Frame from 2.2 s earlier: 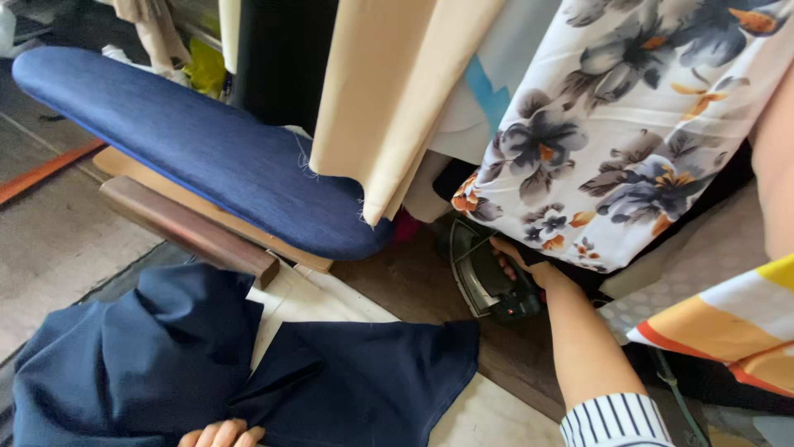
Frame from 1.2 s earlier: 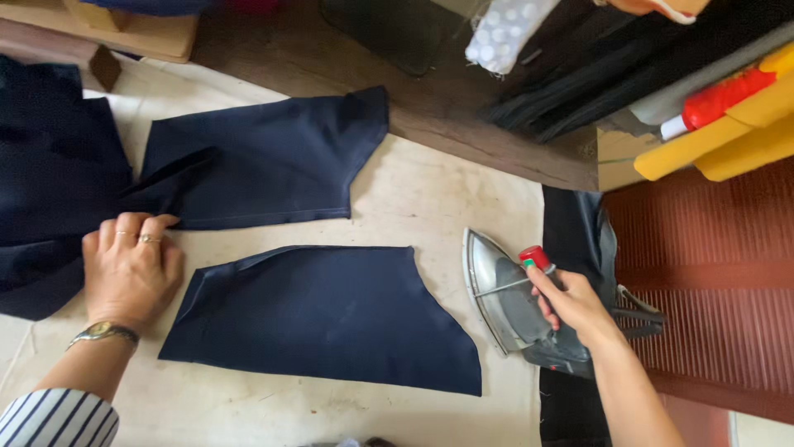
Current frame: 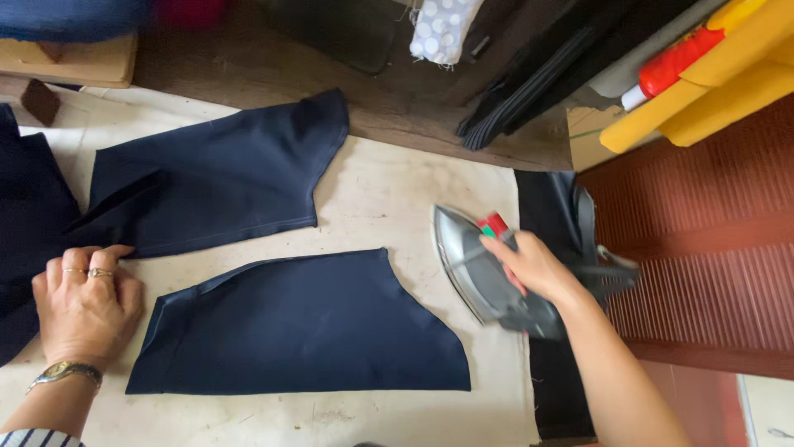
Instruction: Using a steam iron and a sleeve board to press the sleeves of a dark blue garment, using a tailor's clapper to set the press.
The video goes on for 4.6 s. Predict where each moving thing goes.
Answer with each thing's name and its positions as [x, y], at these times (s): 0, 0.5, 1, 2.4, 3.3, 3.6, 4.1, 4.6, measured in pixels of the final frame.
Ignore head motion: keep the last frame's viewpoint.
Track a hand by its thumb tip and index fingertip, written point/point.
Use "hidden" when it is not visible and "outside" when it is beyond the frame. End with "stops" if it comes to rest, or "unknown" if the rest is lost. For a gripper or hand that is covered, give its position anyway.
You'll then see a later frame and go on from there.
steam iron with red knob: [499, 273] [503, 305] [484, 280] [520, 315] [363, 286] [317, 290] [302, 296] [336, 291]
dark blue sleeve piece: [304, 327] [304, 327] [304, 327] [304, 327] [304, 327] [304, 327] [298, 357] [306, 343]
left hand: [120, 281]/[126, 254] [123, 280]/[126, 253] [125, 279]/[128, 252] [124, 279]/[126, 254] [125, 282]/[125, 260] [114, 283]/[104, 267] [168, 301]/[155, 297] [132, 315]/[126, 314]
right hand: [481, 239]/[514, 277] [493, 287]/[505, 289] [469, 248]/[496, 269] [507, 284]/[536, 313] [351, 291]/[386, 281] [301, 294]/[338, 282] [280, 298]/[317, 287] [317, 290]/[352, 281]

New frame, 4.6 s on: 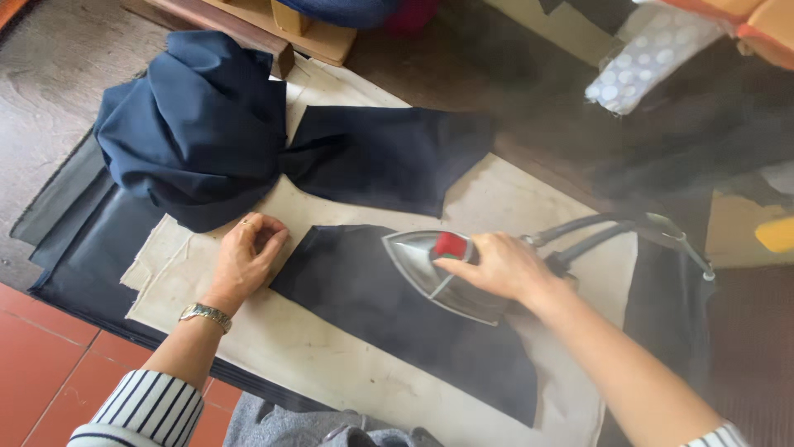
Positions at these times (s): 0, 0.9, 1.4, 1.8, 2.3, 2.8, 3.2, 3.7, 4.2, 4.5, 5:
steam iron with red knob: [454, 273] [597, 270] [606, 275] [606, 275] [606, 275] [606, 275] [606, 275] [599, 267] [607, 275] [543, 316] [505, 320]
dark blue sleeve piece: [403, 317] [403, 317] [423, 305] [482, 258] [434, 294] [438, 298] [455, 290] [442, 269] [425, 266] stops
left hand: [286, 234]/[282, 232] [287, 237]/[283, 242] [313, 251]/[295, 254] [332, 171]/[320, 193] [319, 267]/[304, 262] [321, 273]/[330, 244] [439, 322]/[446, 282] [477, 337]/[486, 297] [449, 327]/[455, 284] [442, 323]/[446, 284] [333, 245]/[309, 243]
right hand: [443, 264]/[470, 270] [608, 269]/[617, 269] [520, 347]/[522, 346] [644, 351]/[649, 344] [517, 387]/[526, 367] [542, 383]/[537, 367] [514, 301]/[494, 287] [611, 234]/[616, 242] [613, 236]/[623, 271] [549, 304]/[555, 301] [492, 316]/[523, 326]

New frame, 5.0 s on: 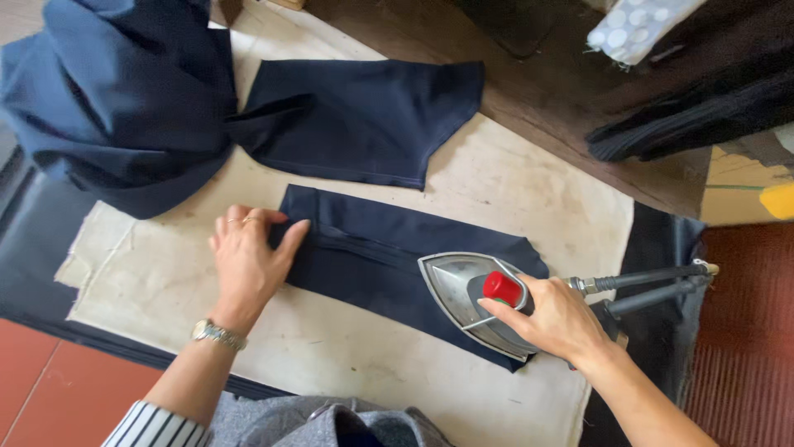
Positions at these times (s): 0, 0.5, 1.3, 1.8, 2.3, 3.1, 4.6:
steam iron with red knob: [496, 304] [414, 278] [329, 257] [346, 254] [335, 236] [510, 301] [544, 320]
wooden tailor's clapper: [227, 10] [227, 10] [227, 10] [227, 10] [227, 10] outside [264, 245]
left hand: [306, 228]/[279, 226] [305, 230]/[286, 227] [170, 241]/[161, 252] [156, 242]/[151, 252] [236, 11]/[235, 12] [153, 8]/outside [271, 268]/[284, 212]
right hand: [482, 302]/[515, 311] [400, 276]/[436, 285] [307, 247]/[350, 256] [329, 251]/[370, 251] [322, 247]/[367, 257] [497, 304]/[528, 311] [523, 320]/[559, 333]

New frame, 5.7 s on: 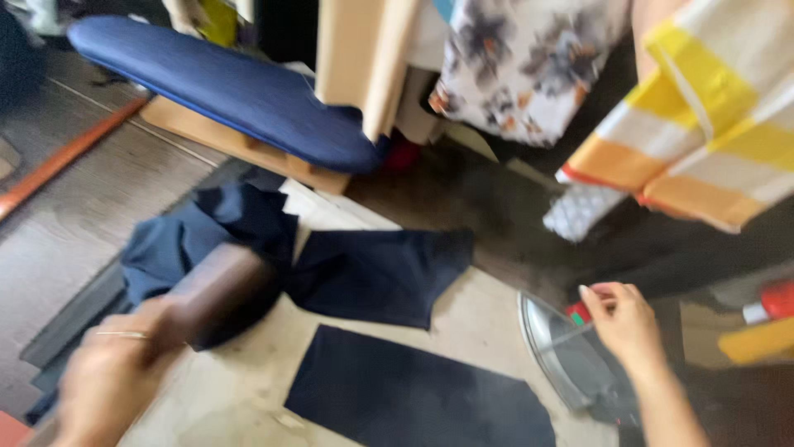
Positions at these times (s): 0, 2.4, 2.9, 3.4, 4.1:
dark blue sleeve piece: [416, 397] [17, 202] [151, 138] [274, 337] [262, 331]
wooden tailor's clapper: [192, 304] hidden [27, 324] stops
blue padded sleeve board: [230, 97] [288, 248] [364, 344] outside outside
left hand: [184, 361]/[177, 312] outside/[35, 176] [139, 160]/[94, 90] [278, 387]/[275, 333] [275, 392]/[248, 338]
right hand: [577, 297]/[584, 301] [390, 353]/[397, 326] unknown

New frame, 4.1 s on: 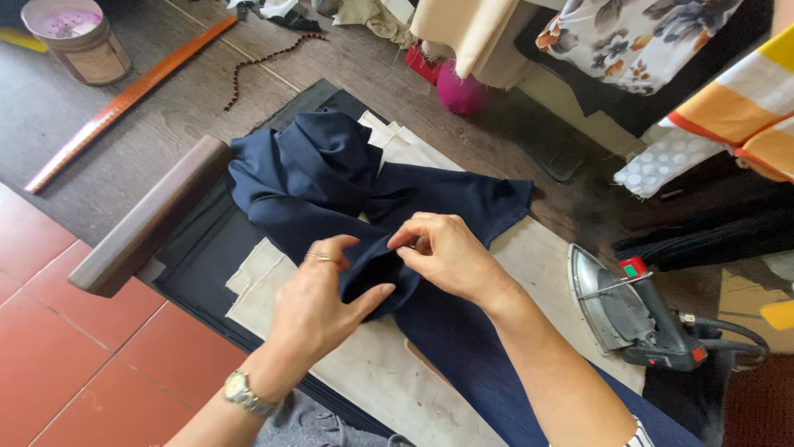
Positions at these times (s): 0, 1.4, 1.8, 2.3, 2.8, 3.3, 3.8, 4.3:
dark blue sleeve piece: [347, 248] [345, 256] [348, 257] [351, 261] stops
left hand: [383, 293]/[356, 245] [380, 300]/[378, 299] [382, 296]/[380, 297] [386, 315]/[384, 313] [394, 338]/[392, 340] [398, 336]/[390, 323] [415, 353]/[408, 355] [364, 307]/[373, 286]
right hand: [401, 252]/[391, 249] [434, 259]/[440, 259] [435, 258]/[441, 260] [445, 260]/[442, 260] [447, 267]/[442, 264] [459, 273]/[454, 272] [454, 264]/[442, 266] [440, 271]/[432, 265]

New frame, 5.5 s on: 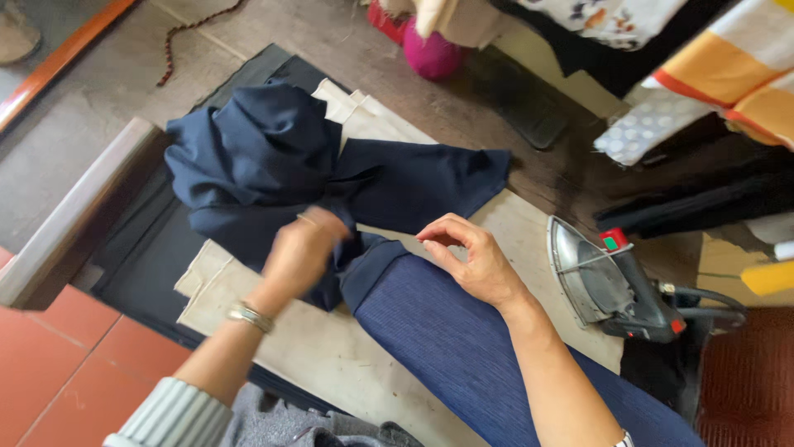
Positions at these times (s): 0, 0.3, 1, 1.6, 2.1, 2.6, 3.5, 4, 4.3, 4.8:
steam iron with red knob: [608, 283] [608, 283] [608, 283] [608, 283] [608, 283] [608, 283] [608, 283] [608, 283] [605, 280] [720, 317]
dark blue sleeve piece: [316, 258] [321, 271] [397, 338] outside outside [531, 438] [504, 388] [503, 380] stops
left hand: [327, 233]/[342, 234] [354, 227]/[371, 215] [444, 287]/[438, 293] outside [572, 422]/[580, 373] [435, 424]/[442, 414] outside/[632, 442] [524, 429]/[545, 392] unknown
right hand: [426, 242]/[420, 237] [439, 246]/[428, 248] [453, 332]/[452, 308] outside outside/[648, 426] [624, 440]/[637, 445] outside/[666, 429] [638, 270]/[636, 271] [606, 257]/[603, 269] [761, 278]/[751, 313]

